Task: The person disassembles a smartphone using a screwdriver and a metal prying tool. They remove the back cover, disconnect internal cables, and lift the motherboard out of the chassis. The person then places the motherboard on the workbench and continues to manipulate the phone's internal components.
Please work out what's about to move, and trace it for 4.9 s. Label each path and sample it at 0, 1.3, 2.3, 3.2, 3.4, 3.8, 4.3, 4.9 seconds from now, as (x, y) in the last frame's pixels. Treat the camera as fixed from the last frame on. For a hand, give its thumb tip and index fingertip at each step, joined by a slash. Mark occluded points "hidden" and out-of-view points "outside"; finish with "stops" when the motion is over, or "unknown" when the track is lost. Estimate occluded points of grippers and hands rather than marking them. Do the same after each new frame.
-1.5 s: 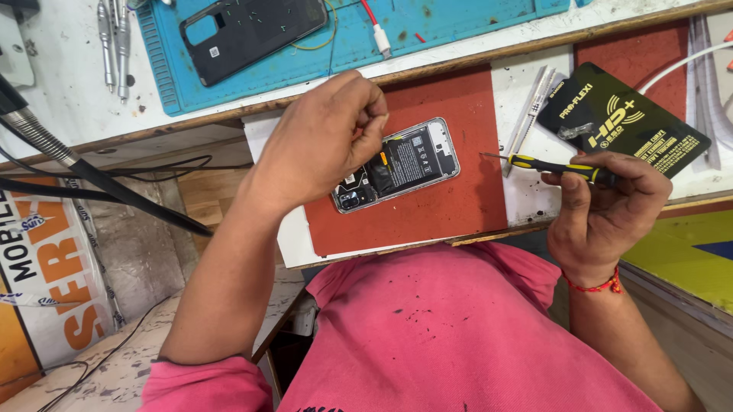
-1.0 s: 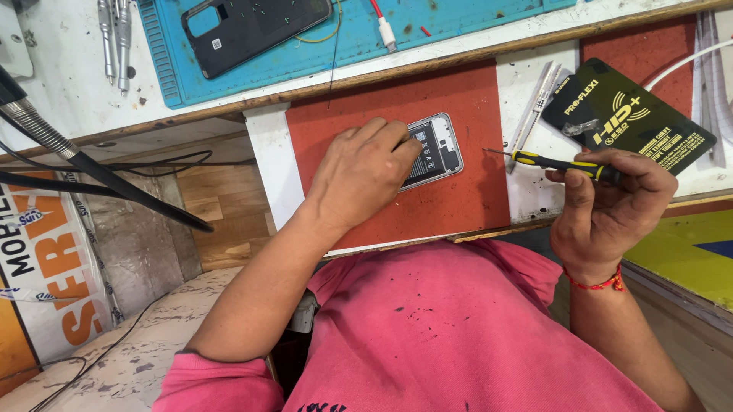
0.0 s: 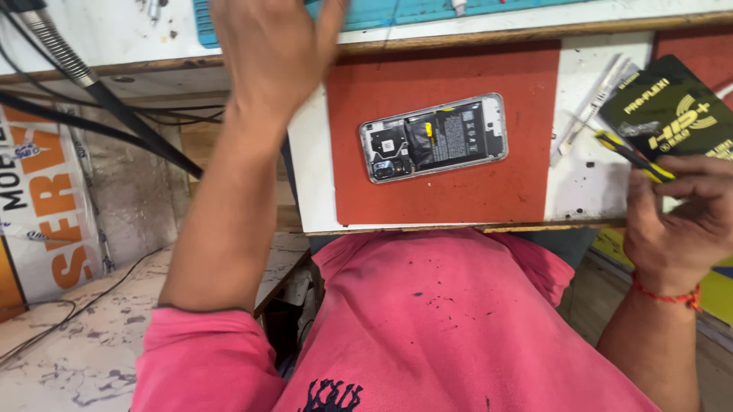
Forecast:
smartphone with open back: (433, 138) (459, 165) (427, 139) (438, 128) (440, 103) (462, 73) (413, 93) (428, 98)
yellow and black screwdriver: (628, 153) hidden (632, 173) stops
flat metal tweezers: (589, 108) (589, 108) (589, 108) (589, 108) (589, 108) (589, 108) (586, 84) (656, 89)
right hand: (635, 181)/(663, 197) (499, 136)/(509, 103) (485, 180)/(479, 176) (493, 170)/(495, 165) (500, 142)/(512, 141) (522, 107)/(532, 114) (576, 117)/(602, 118) (649, 105)/(672, 97)

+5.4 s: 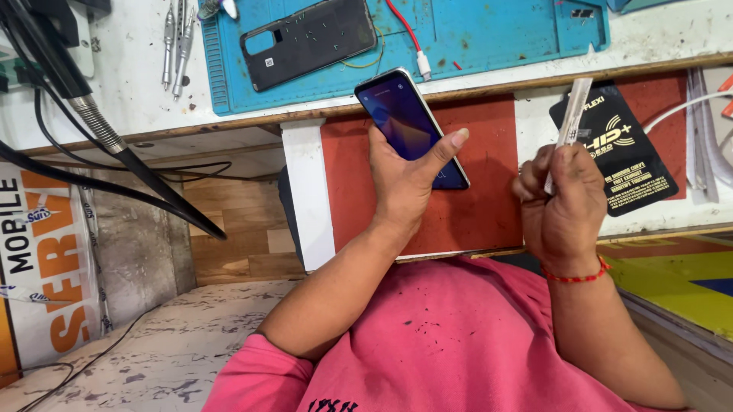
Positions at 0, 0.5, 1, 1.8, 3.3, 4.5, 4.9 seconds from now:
smartphone with open back: (412, 129) (412, 132) (413, 130) (410, 129) (446, 126) (458, 125) (451, 121)
flat metal tweezers: (568, 132) (550, 188) (543, 181) (530, 189) (551, 127) stops
left hand: (461, 133)/(415, 119) (454, 135)/(416, 122) (448, 133)/(418, 124) (447, 129)/(416, 119) (492, 143)/(434, 116) (494, 142)/(439, 113) (486, 135)/(432, 110)
right hand: (573, 149)/(557, 167) (488, 179)/(495, 162) (487, 169)/(494, 157) (473, 172)/(483, 164) (526, 173)/(517, 153) (491, 164)/(492, 157) (503, 163)/(496, 162)

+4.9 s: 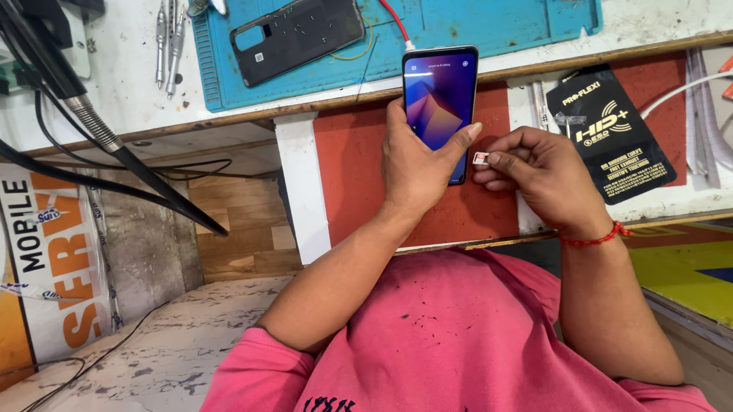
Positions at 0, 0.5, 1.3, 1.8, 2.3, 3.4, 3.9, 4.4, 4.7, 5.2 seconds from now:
smartphone with open back: (440, 112) (360, 143) (381, 139) (426, 139) (426, 141) (467, 142) (472, 139) (469, 185) (461, 194) (457, 171)
SIM card tray: (482, 159) (361, 42) (313, 28) stops
left hand: (475, 126)/(420, 101) (380, 153)/(355, 126) (402, 149)/(384, 124) (453, 148)/(429, 123) (457, 152)/(431, 124) (497, 168)/(458, 130) (501, 180)/(444, 122) (481, 224)/(446, 156) (471, 226)/(442, 164) (452, 187)/(447, 147)
right hand: (495, 153)/(488, 152) (386, 38)/(385, 42) (450, 183)/(445, 175) (480, 177)/(479, 171) (477, 177)/(479, 175) (503, 133)/(502, 115) (531, 137)/(523, 116) (507, 182)/(501, 148) (505, 176)/(500, 164) (507, 161)/(497, 158)

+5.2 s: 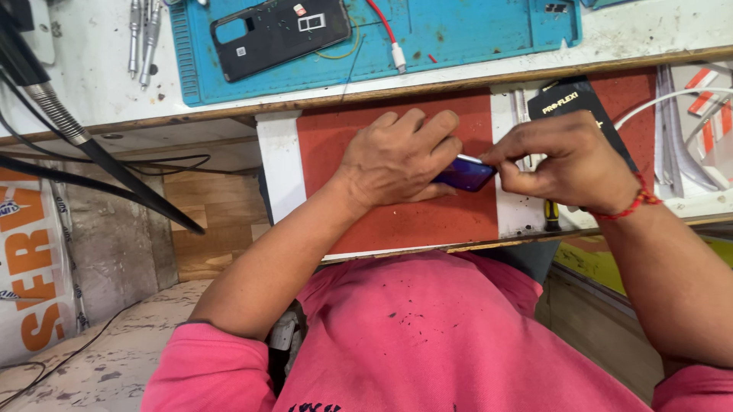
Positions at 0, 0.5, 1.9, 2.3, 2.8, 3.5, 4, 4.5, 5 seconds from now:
smartphone with open back: (452, 172) (419, 163) (432, 168) (431, 163) (441, 189) (457, 216) (471, 213) (468, 201) (459, 193)
small black camera cover: hidden hidden hidden hidden (413, 137) (456, 159) (477, 162) (482, 157) (508, 115)
left hand: (446, 187)/(443, 148) (436, 189)/(373, 127) (439, 180)/(376, 129) (448, 206)/(410, 143) (432, 227)/(463, 167) (414, 250)/(473, 182) (442, 241)/(482, 192) (447, 212)/(479, 177) (445, 201)/(485, 191)
right hand: (501, 164)/(492, 161) (496, 188)/(478, 178) (460, 197)/(458, 170) (459, 197)/(458, 174) (472, 268)/(465, 247) (472, 204)/(479, 180) (482, 192)/(484, 137) (486, 174)/(480, 127) (528, 113)/(508, 96)

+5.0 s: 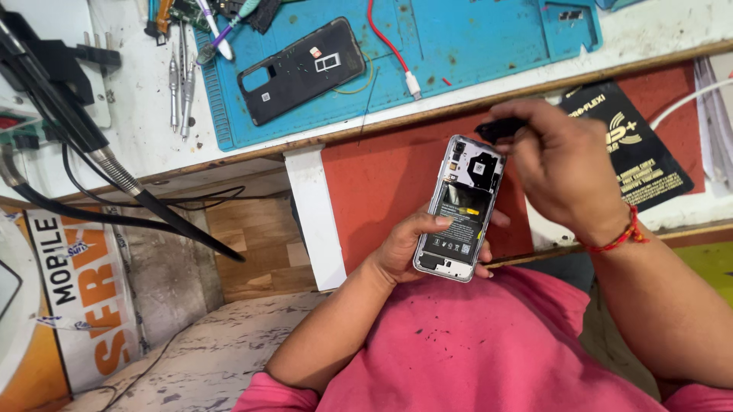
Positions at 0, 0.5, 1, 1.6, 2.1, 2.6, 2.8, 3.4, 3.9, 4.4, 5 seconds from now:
smartphone with open back: (460, 208) (446, 206) (447, 205) (452, 206) (449, 208) (425, 192) (444, 190) (445, 186) (455, 187) (463, 187) (466, 185)
small black camera cover: (500, 128) (322, 82) (294, 100) stops
left hand: (446, 218)/(488, 203) (442, 218)/(475, 191) (439, 217)/(470, 195) (408, 185)/(479, 203) (398, 200)/(472, 200) (433, 206)/(423, 157) (462, 238)/(418, 148) (466, 236)/(415, 149) (484, 242)/(426, 148) (483, 246)/(437, 147) (480, 246)/(439, 146)
right hand: (518, 125)/(496, 111) (328, 69)/(334, 50) (334, 74)/(341, 57) (456, 186)/(451, 177) (450, 190)/(462, 176) (453, 270)/(451, 220) (468, 266)/(461, 219) (484, 256)/(471, 211) (515, 199)/(502, 159) (489, 179)/(488, 127) (490, 165)/(495, 126)

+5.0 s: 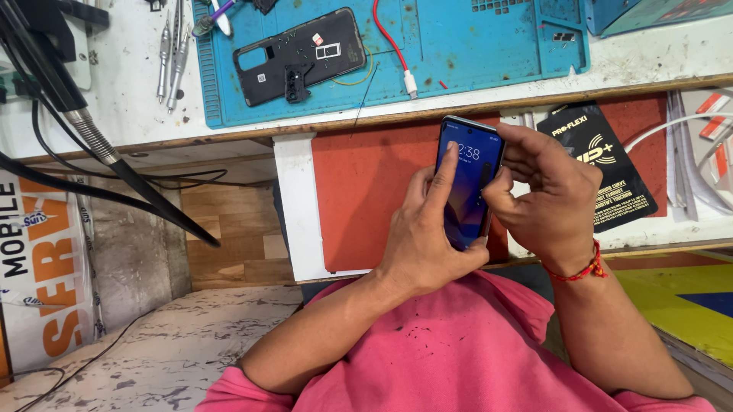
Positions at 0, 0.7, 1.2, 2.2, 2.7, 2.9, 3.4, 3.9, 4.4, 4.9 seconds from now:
smartphone with open back: (470, 183) (474, 177) (452, 200) (423, 205) stops
yellow and black screwdriver: hidden hidden hidden (578, 188) (464, 170) (426, 173) (423, 175) (420, 182) (396, 181) (394, 180)
left hand: (477, 245)/(447, 141) (487, 238)/(453, 133) (397, 208)/(482, 189) (393, 181)/(443, 164) (402, 161)/(459, 167) (401, 161)/(458, 168) (401, 161)/(457, 168) (401, 160)/(456, 170) (403, 158)/(458, 166) (402, 158)/(459, 164)
right hand: (495, 165)/(505, 127) (496, 163)/(507, 115) (540, 193)/(556, 163) (574, 216)/(591, 197) (498, 192)/(498, 180) (475, 185)/(475, 175) (478, 187)/(478, 176) (475, 194)/(472, 185) (471, 186)/(459, 173) (470, 180)/(465, 171)

